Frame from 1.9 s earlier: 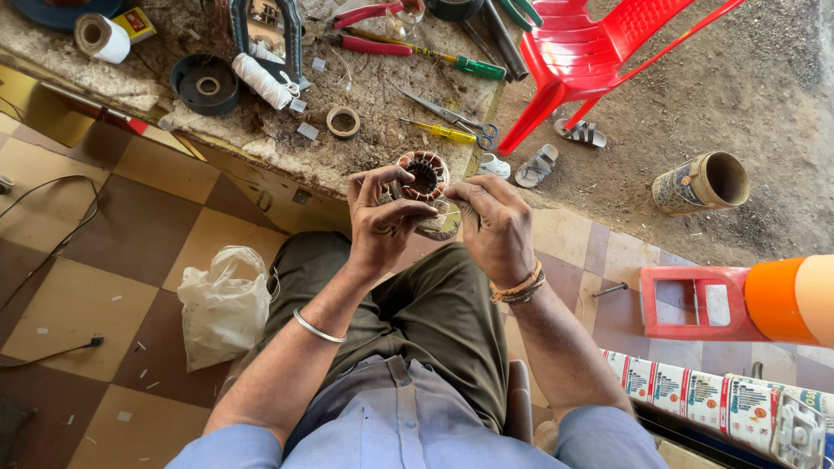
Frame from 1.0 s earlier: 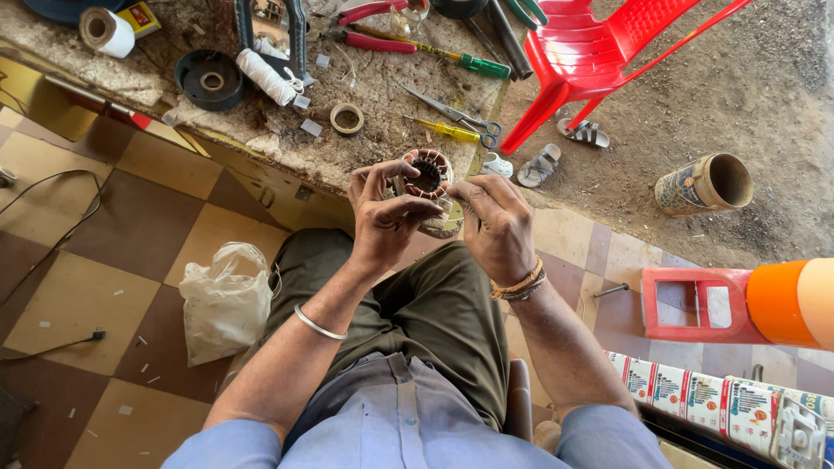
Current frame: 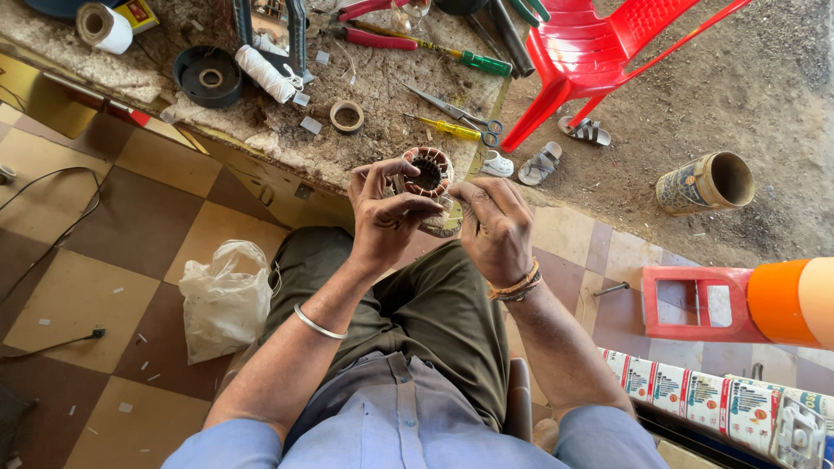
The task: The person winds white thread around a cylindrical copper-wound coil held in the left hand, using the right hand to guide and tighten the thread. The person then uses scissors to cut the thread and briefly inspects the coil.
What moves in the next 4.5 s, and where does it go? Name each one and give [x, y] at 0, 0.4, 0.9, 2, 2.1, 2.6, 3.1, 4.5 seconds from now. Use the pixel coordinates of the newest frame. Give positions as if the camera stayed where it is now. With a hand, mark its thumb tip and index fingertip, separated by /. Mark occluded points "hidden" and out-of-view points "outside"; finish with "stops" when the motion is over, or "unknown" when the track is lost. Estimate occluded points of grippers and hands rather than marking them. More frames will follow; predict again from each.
length of white thread: [444, 199] [446, 200] [443, 199] [442, 200] [441, 201] [445, 202] [450, 200] [426, 224]
left hand: [438, 213]/[439, 207] [437, 213]/[438, 207] [438, 216]/[439, 208] [423, 214]/[425, 211] [424, 214]/[426, 212] [408, 216]/[424, 207] [431, 202]/[435, 182] [434, 198]/[432, 191]
right hand: [461, 199]/[455, 187] [465, 202]/[456, 189] [464, 213]/[449, 188] [460, 206]/[445, 200] [446, 219]/[440, 205] [435, 226]/[435, 212] [447, 212]/[450, 203] [423, 295]/[425, 285]

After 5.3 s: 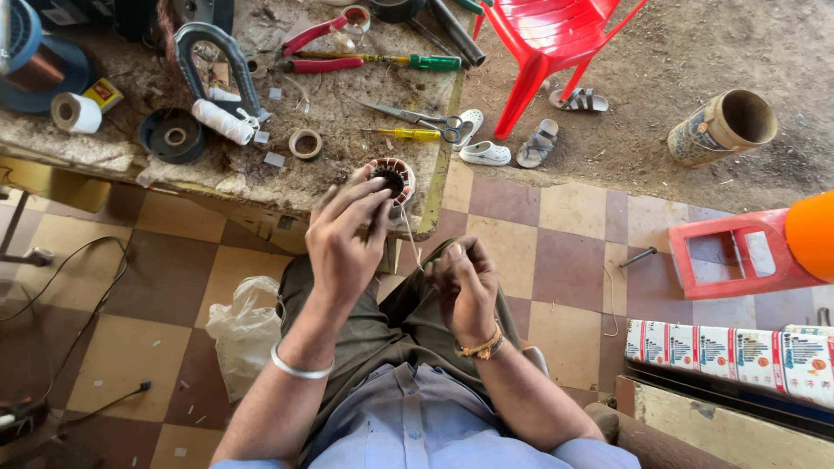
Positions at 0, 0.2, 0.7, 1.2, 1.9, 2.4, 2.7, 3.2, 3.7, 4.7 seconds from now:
length of white thread: [410, 237] [417, 235] [412, 236] [412, 232] [427, 224] [419, 219] [408, 223] [407, 221] [452, 238] [410, 220]
left hand: [386, 204]/[385, 193] [387, 227]/[385, 216] [391, 235]/[403, 212] [412, 258]/[422, 262] [421, 271]/[432, 260] [428, 230]/[433, 226] [423, 244]/[427, 235] [427, 266]/[434, 249] [434, 305]/[442, 304] [417, 245]/[430, 231]
right hand: [456, 248]/[452, 255] [437, 239]/[437, 236] [427, 275]/[427, 261] [464, 242]/[464, 234] [445, 245]/[436, 242] [443, 218]/[438, 207] [427, 221]/[410, 214] [443, 270]/[396, 261] [439, 230]/[442, 218] [455, 259]/[440, 244]

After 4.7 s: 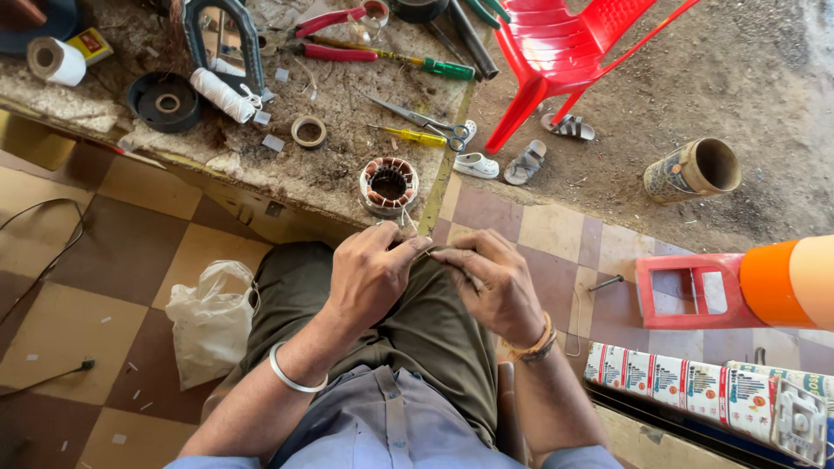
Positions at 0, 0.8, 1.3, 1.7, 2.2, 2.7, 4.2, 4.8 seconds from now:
length of white thread: [409, 224] [401, 225] [404, 222] [405, 218] [422, 207] [425, 219] [408, 221] [408, 220]
left hand: [412, 250]/[428, 237] [390, 238]/[399, 246] [400, 246]/[386, 226] [407, 240]/[399, 228] [406, 221]/[396, 219] [401, 220]/[396, 219] [404, 235]/[412, 241] [397, 225]/[392, 217]
right hand: [451, 268]/[439, 252] [417, 241]/[405, 225] [426, 233]/[417, 220] [421, 218]/[419, 208] [445, 215]/[446, 201] [473, 241]/[466, 227] [423, 242]/[412, 224] [426, 224]/[420, 211]

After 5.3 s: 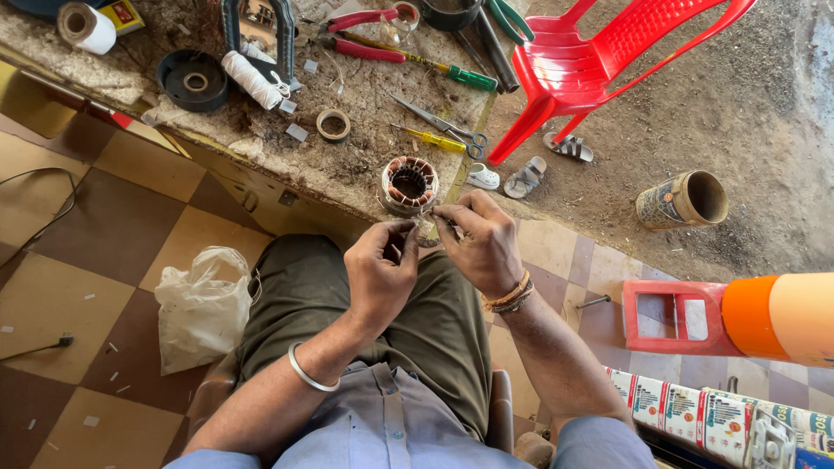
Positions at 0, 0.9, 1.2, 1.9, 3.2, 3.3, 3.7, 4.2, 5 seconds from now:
metal scissors: [447, 129] [447, 129] [447, 129] [447, 129] [465, 145] [472, 153] [497, 239] [461, 227] [430, 225]
length of white thread: [422, 219] [452, 215] [449, 224] [426, 245] [418, 216] stops
right hand: [440, 222]/[437, 207] [492, 219]/[495, 211] [489, 234]/[494, 225] [443, 274]/[442, 265] [481, 171]/[488, 160] [482, 179]/[492, 170] [480, 259]/[491, 245] [486, 250]/[511, 233] [447, 246]/[485, 236]

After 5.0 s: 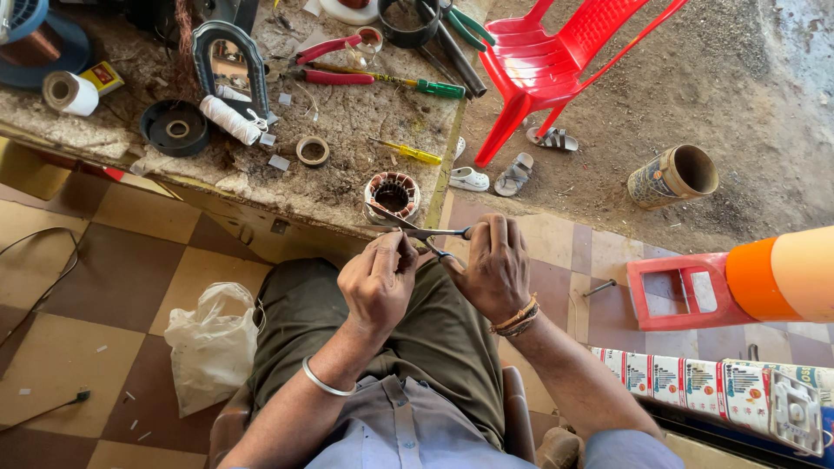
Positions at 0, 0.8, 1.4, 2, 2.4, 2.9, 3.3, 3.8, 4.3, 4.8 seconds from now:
copper-wound cylindrical coil: [392, 198] [392, 198] [392, 198] [396, 201] [397, 208] [394, 203] [395, 203] [393, 228] [407, 263] [415, 304]
metal scissors: [417, 233] [458, 158] [418, 123] [422, 131] stops
length of white thread: [401, 229] [314, 123] [315, 161] [315, 161] [315, 161] [315, 161] [315, 161] hidden hidden hidden
left hand: [406, 240]/[399, 231] [316, 116]/[310, 124] [364, 169]/[367, 155] [383, 184]/[378, 180] [383, 194]/[382, 176] [378, 185]/[378, 169] [362, 180]/[363, 154] [330, 234]/[355, 189] [302, 265]/[389, 209] [298, 401]/[400, 258]
right hand: [438, 252]/[473, 237] [466, 190]/[482, 186] [443, 129]/[442, 132] [406, 184]/[410, 162] [403, 192]/[400, 176] [400, 187]/[399, 172] [389, 221]/[410, 160] [372, 246]/[418, 188] [393, 295]/[424, 221] [404, 340]/[475, 259]

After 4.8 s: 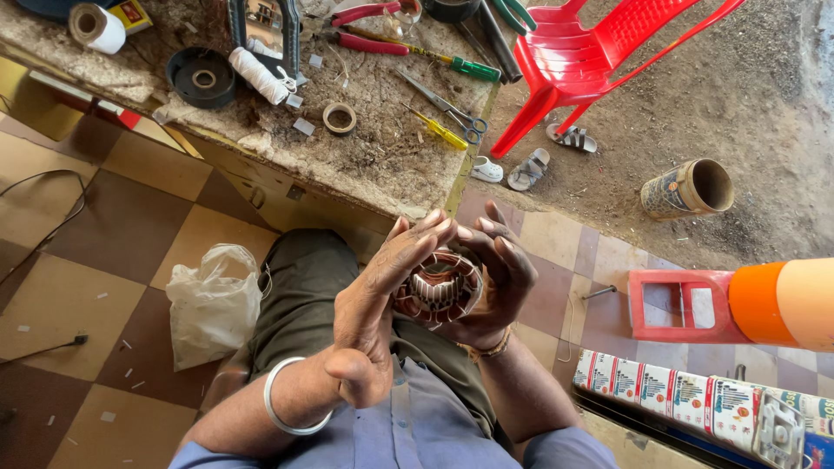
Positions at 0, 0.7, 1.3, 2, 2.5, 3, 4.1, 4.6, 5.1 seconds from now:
copper-wound cylindrical coil: [437, 284] [432, 294] [428, 281] [416, 251] [426, 246] [430, 252] [420, 174] stops
left hand: [321, 365]/[427, 235] [320, 353]/[419, 235] [356, 242]/[402, 223] [426, 274]/[410, 246] [393, 236]/[410, 244] [383, 234]/[414, 234] [349, 342]/[345, 309] [248, 315]/[239, 302] [255, 259]/[261, 261]
right hand: [416, 319]/[500, 246] [395, 306]/[482, 279] [400, 309]/[483, 263] [429, 258]/[429, 202] [409, 301]/[500, 196] [403, 293]/[497, 209] [431, 232]/[508, 175] [460, 301]/[485, 282] [461, 287]/[481, 277]

